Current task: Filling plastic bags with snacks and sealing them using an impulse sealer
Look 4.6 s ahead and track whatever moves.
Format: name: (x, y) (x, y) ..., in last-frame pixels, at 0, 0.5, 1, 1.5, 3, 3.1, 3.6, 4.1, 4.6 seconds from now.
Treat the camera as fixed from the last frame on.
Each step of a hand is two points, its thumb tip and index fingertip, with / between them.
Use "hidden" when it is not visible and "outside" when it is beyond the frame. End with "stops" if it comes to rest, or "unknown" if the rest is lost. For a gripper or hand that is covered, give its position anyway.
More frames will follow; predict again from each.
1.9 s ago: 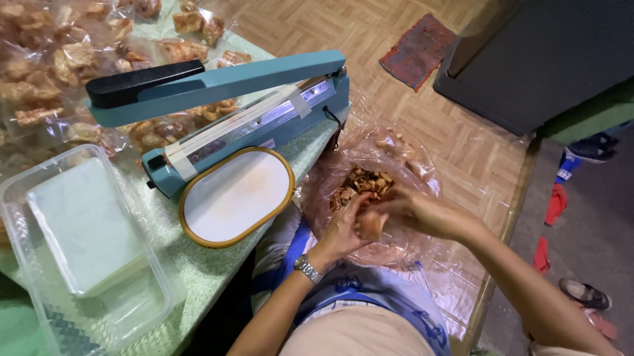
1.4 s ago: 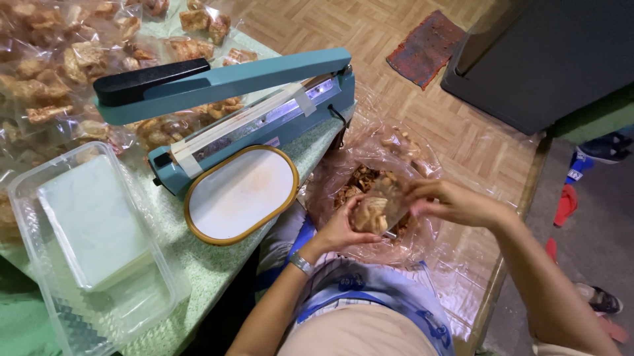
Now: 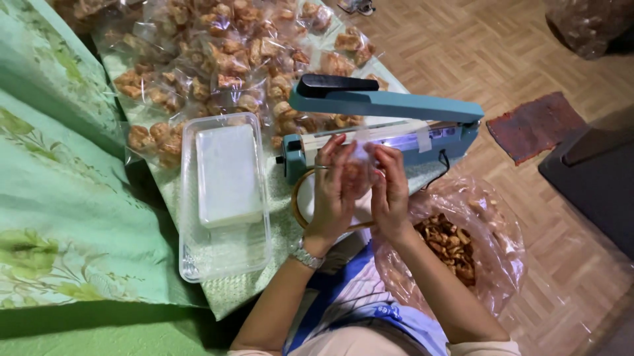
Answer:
small clear plastic snack bag: (357, 170) (360, 174) (349, 188) (348, 177) stops
left hand: (358, 175)/(358, 143) (363, 158)/(358, 159) (325, 153)/(314, 152) (320, 140)/(314, 139) (325, 108)/(323, 122) (335, 100)/(325, 111) (338, 90)/(324, 111) stops
right hand: (372, 171)/(366, 146) (367, 161)/(367, 157) (371, 145)/(377, 148) (353, 138)/(358, 144) (324, 67)/(330, 44) (329, 98)/(337, 79) (346, 161)/(351, 171) stops

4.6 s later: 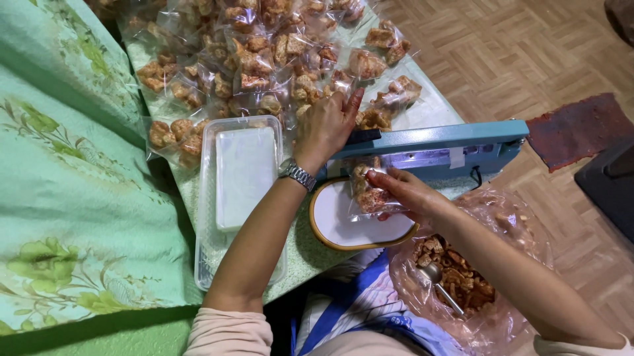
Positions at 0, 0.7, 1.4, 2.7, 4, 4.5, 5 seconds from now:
teal impulse sealer: (422, 150) (420, 151) (413, 130) stops
small clear plastic snack bag: (371, 188) (371, 191) (404, 229) (407, 297) hidden hidden hidden
small clear plastic snack bag: hidden hidden hidden hidden (244, 210) (380, 261) (464, 272)
left hand: (363, 94)/(345, 117) (366, 106)/(349, 118) (390, 241)/(379, 175) (243, 229)/(210, 202) (245, 220)/(249, 218) (393, 260)/(396, 247) (451, 262)/(460, 260)
right hand: (371, 174)/(375, 181) (377, 174)/(379, 175) (398, 244)/(414, 190) (399, 309)/(415, 304) (319, 252)/(317, 235) (377, 251)/(376, 231) (493, 267)/(493, 270)

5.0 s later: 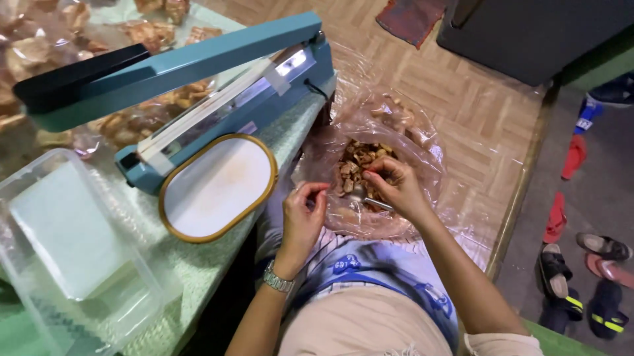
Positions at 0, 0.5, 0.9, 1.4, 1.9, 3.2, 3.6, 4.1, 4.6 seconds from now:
small clear plastic snack bag: (343, 196) (313, 208) (314, 205) (316, 200) (323, 195) (328, 194) (345, 188) (360, 182) (365, 178)
metal scoop: (365, 199) (360, 197) (360, 184) (365, 179) (359, 184) (369, 185) (382, 191) (399, 185) (399, 184)
left hand: (325, 194)/(330, 189) (314, 204)/(319, 197) (314, 204)/(321, 197) (313, 200)/(316, 194) (321, 193)/(326, 186) (326, 194)/(328, 190) (335, 191)/(340, 185) (357, 180)/(359, 175) (363, 180)/(365, 175)
right hand: (365, 177)/(368, 179) (367, 223)/(369, 216) (368, 195)/(373, 196) (374, 195)/(377, 201) (372, 197)/(371, 200) (385, 206)/(385, 197) (397, 209)/(395, 197) (418, 199)/(418, 187) (414, 184)/(412, 188)

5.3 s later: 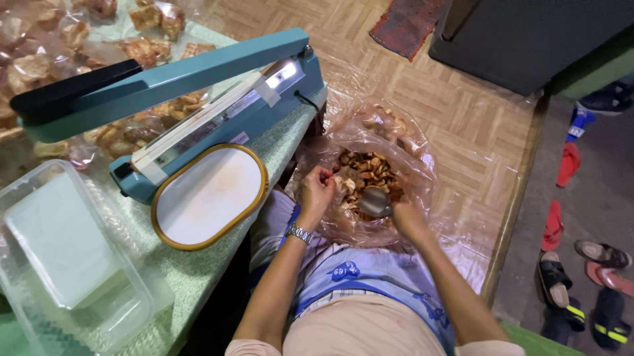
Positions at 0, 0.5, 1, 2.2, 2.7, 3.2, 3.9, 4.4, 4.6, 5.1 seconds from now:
small clear plastic snack bag: (344, 185) (350, 186) (348, 187) (366, 201) (355, 197) (323, 196) (221, 186) (160, 204) (158, 199) (159, 208)
metal scoop: (375, 203) (357, 210) stops
left hand: (331, 181)/(332, 178) (334, 180)/(335, 176) (343, 178)/(343, 173) (371, 231)/(361, 190) (363, 222)/(346, 186) (310, 207)/(343, 178) (197, 227)/(209, 155) (189, 200)/(165, 169) (175, 211)/(158, 167) (161, 185)/(138, 162)
right hand: (393, 224)/(394, 219) (354, 197)/(362, 183) (356, 188)/(355, 183) (374, 203)/(372, 196) (391, 197)/(375, 189) (380, 177)/(377, 110) (253, 208)/(257, 148) (173, 178)/(166, 159) (182, 186)/(167, 164) (182, 179)/(169, 153)

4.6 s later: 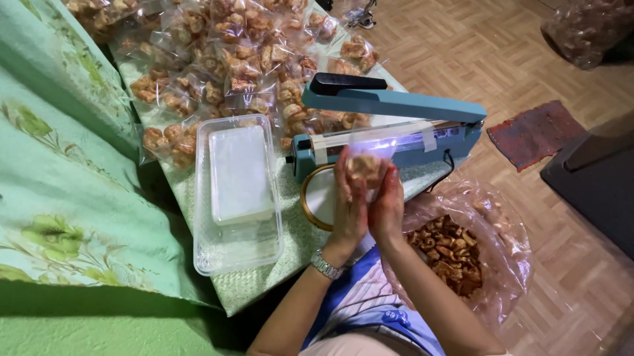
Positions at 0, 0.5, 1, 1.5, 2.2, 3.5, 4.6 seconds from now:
small clear plastic snack bag: (366, 166) (366, 172) (366, 191) (351, 186) (349, 171) (341, 163) (349, 167)
left hand: (364, 181)/(352, 146) (364, 158)/(363, 136) (352, 167)/(339, 170) (327, 147)/(320, 137) (330, 141)/(339, 136) (339, 91)/(327, 109) (344, 93)/(329, 108)
right hand: (380, 165)/(364, 147) (369, 162)/(376, 140) (406, 169)/(409, 171) (368, 144)/(371, 146) (366, 135)/(366, 130) (344, 115)/(343, 95) (348, 163)/(354, 166)

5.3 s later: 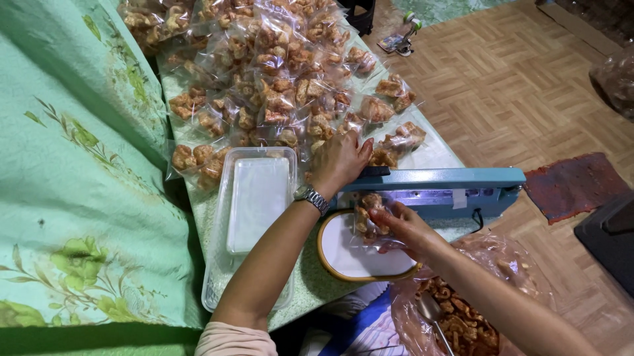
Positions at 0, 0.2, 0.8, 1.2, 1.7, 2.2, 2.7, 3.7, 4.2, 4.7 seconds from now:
small clear plastic snack bag: (371, 218) (373, 219) (388, 222) (392, 267) (370, 277) (310, 210) hidden hidden hidden hidden
small clear empty plastic bag: hidden hidden hidden hidden hidden hidden (268, 242) (427, 325) (420, 310) (417, 299)
metal scoop: (433, 313) (433, 313) (433, 313) (433, 313) (433, 313) (433, 313) hidden hidden (431, 302) (433, 300)
left hand: (372, 142)/(355, 152) (371, 145)/(354, 153) (398, 121)/(378, 80) (386, 270)/(386, 233) (361, 286)/(364, 253) (276, 276)/(265, 235) (265, 250)/(264, 249) (426, 336)/(430, 337) (423, 313)/(423, 311) (416, 304)/(422, 296)
right hand: (372, 211)/(381, 210) (371, 211)/(380, 209) (385, 241)/(395, 202) (384, 268)/(396, 228) (372, 280)/(382, 247) (339, 205)/(329, 210) (287, 266)/(284, 221) (456, 276)/(473, 258) (438, 333)/(443, 329) (429, 313)/(429, 322)

